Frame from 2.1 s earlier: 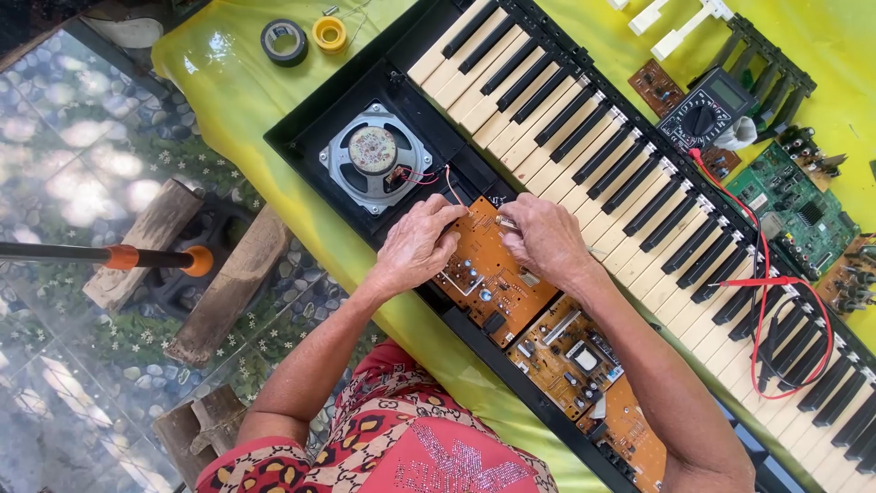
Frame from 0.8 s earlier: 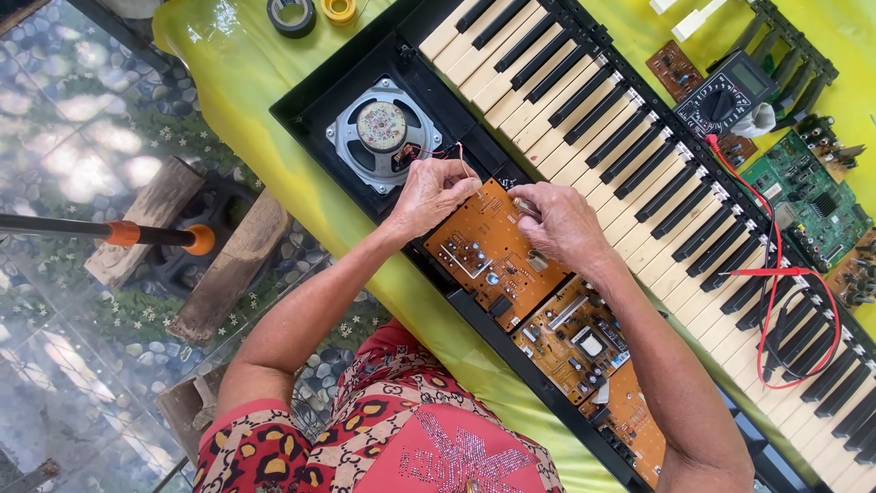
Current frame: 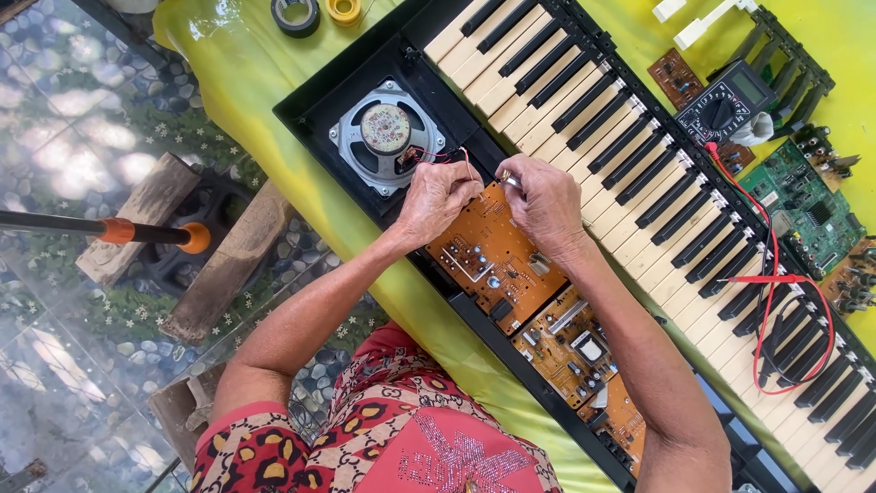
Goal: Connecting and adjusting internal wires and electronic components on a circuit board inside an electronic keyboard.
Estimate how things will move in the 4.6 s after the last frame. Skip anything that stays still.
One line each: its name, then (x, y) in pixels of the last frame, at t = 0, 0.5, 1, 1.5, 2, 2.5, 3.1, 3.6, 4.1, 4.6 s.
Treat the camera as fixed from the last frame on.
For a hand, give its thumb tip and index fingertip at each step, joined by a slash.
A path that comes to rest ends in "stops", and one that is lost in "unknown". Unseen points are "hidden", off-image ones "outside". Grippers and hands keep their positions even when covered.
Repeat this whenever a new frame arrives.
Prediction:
small clear-handled screwdriver with brass cap: (513, 182) (489, 186) (496, 184) (508, 182) (500, 183) (498, 175) (496, 169) (494, 170) (491, 174) (502, 175)

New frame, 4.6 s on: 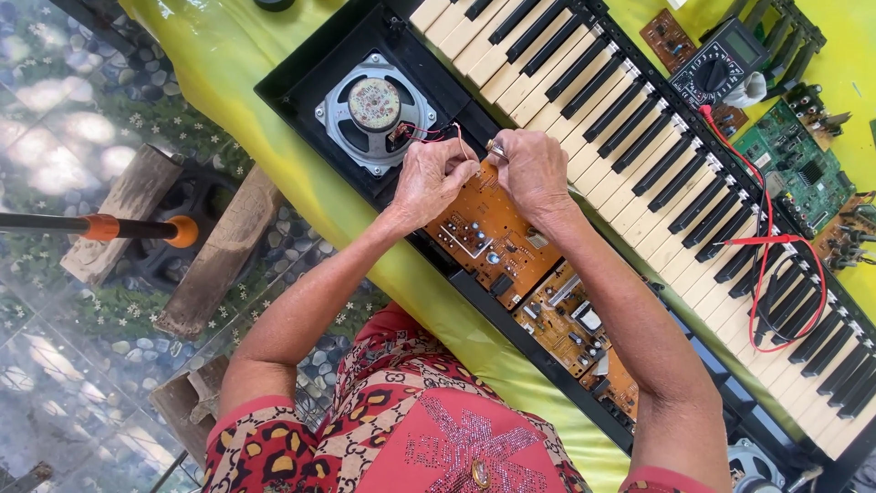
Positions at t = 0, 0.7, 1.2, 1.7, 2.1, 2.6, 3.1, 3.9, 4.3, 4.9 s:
small clear-handled screwdriver with brass cap: (497, 149) (499, 153) (547, 154) (542, 160) (541, 161) (535, 165) (534, 169) (540, 170) stops
right hand: (497, 159)/(498, 154) (503, 156)/(499, 153) (512, 154)/(525, 152) (509, 160)/(519, 155) (507, 160)/(517, 154) (502, 170)/(510, 160) (506, 170)/(519, 158) (516, 165)/(537, 162) (519, 160)/(541, 159) (526, 168)/(544, 163)

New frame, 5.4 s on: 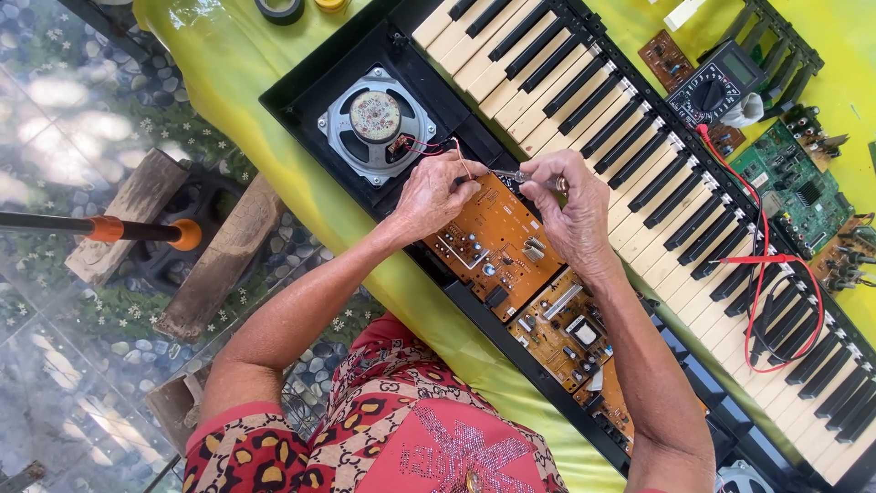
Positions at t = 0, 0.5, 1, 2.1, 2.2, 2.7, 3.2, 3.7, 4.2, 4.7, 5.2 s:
small clear-handled screwdriver with brass cap: (538, 179) (541, 166) (545, 168) (542, 182) (540, 181) (533, 179) (515, 173) (508, 173) (507, 174) (510, 173) (499, 173)
right hand: (523, 178)/(538, 177) (523, 162)/(543, 155) (526, 167)/(547, 156) (535, 189)/(544, 174) (539, 186)/(546, 176) (526, 185)/(536, 167) (520, 176)/(544, 173) (517, 166)/(536, 169) (522, 175)/(529, 163) (520, 189)/(533, 166) (515, 164)/(527, 163)

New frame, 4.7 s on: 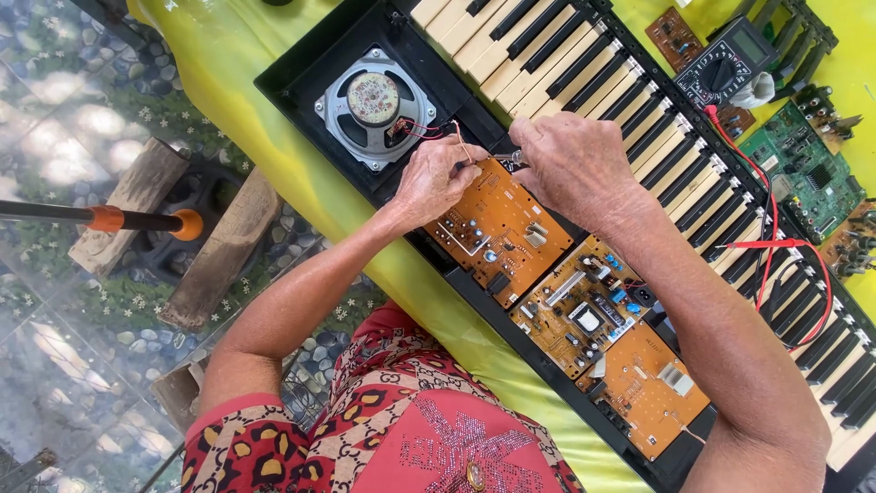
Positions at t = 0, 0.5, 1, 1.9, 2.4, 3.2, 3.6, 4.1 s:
small clear-handled screwdriver with brass cap: (512, 157) (501, 157) (495, 155) (499, 137) (501, 127) (509, 119) stops
left hand: (479, 167)/(487, 158) (477, 168)/(486, 155) (475, 171)/(484, 154) (459, 182)/(471, 173) (432, 209)/(451, 194) (429, 203)/(449, 194) (435, 211)/(449, 202) (434, 204)/(448, 194)
right hand: (522, 174)/(535, 149) (517, 147)/(530, 146) (510, 133)/(518, 142) (503, 148)/(506, 142) (472, 146)/(508, 128) (494, 118)/(507, 111) (484, 123)/(503, 117) (486, 126)/(494, 113)

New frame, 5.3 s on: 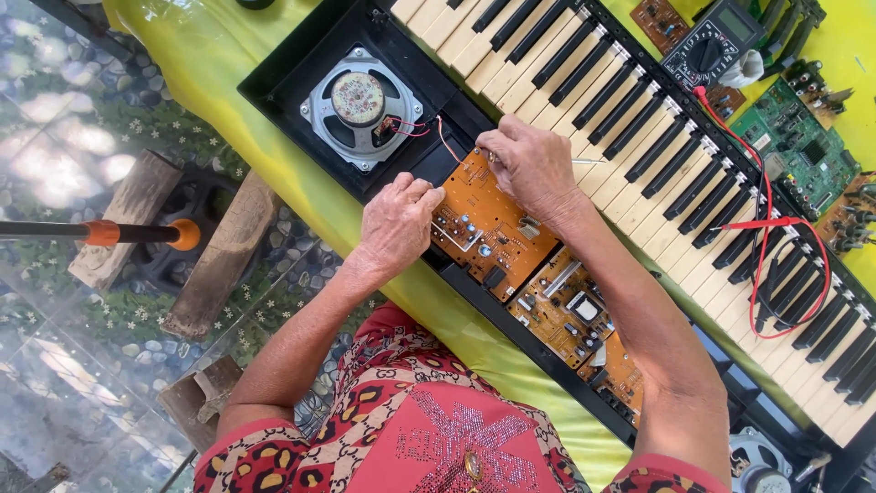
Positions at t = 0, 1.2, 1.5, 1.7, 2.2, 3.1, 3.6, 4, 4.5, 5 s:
small clear-handled screwdriver with brass cap: (495, 157) (485, 148) (562, 176) (561, 171) (490, 138) (473, 140) (478, 137) (500, 142) (463, 185) (426, 221)
left hand: (426, 204)/(440, 196) (446, 166)/(463, 159) (447, 165)/(465, 157) (448, 168)/(465, 157) (458, 166)/(475, 149) (448, 172)/(469, 149) (449, 171)/(471, 151) (438, 165)/(464, 150) (433, 181)/(441, 179) (403, 207)/(413, 209)
right hand: (490, 146)/(488, 149) (482, 156)/(480, 146) (485, 144)/(482, 144) (482, 146)/(484, 147) (487, 147)/(484, 142) (481, 154)/(487, 140) (486, 152)/(489, 148) (500, 159)/(503, 158) (449, 189)/(445, 190) (413, 216)/(418, 207)

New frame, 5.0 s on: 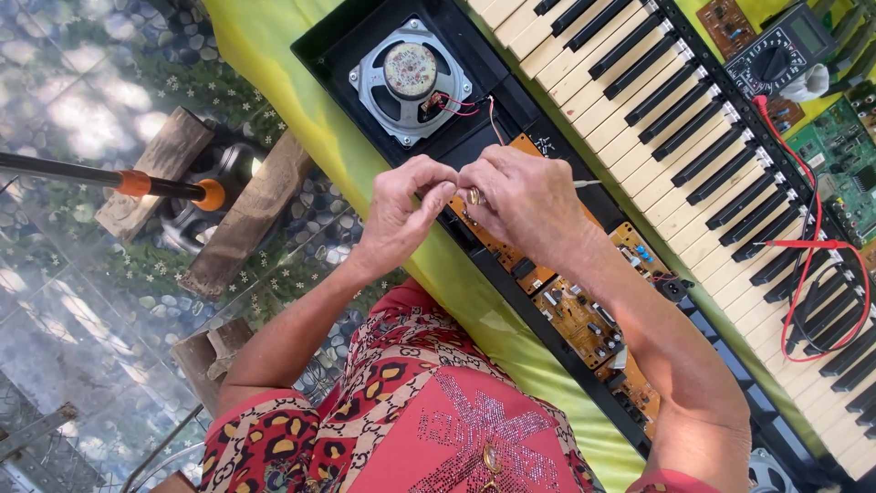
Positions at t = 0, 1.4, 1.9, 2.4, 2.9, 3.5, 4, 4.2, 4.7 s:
small clear-handled screwdriver with brass cap: (474, 197) (456, 191) (453, 183) (463, 170) (487, 205) (479, 208) (479, 205) (484, 202) (486, 204)
left hand: (452, 180)/(461, 184) (413, 200)/(432, 194) (414, 205)/(435, 199) (431, 220)/(445, 198) stops
right hand: (462, 190)/(467, 182) (462, 202)/(466, 202) (460, 194)/(463, 193) (468, 179)/(467, 181) (473, 211)/(472, 193) (462, 213)/(464, 196) stops

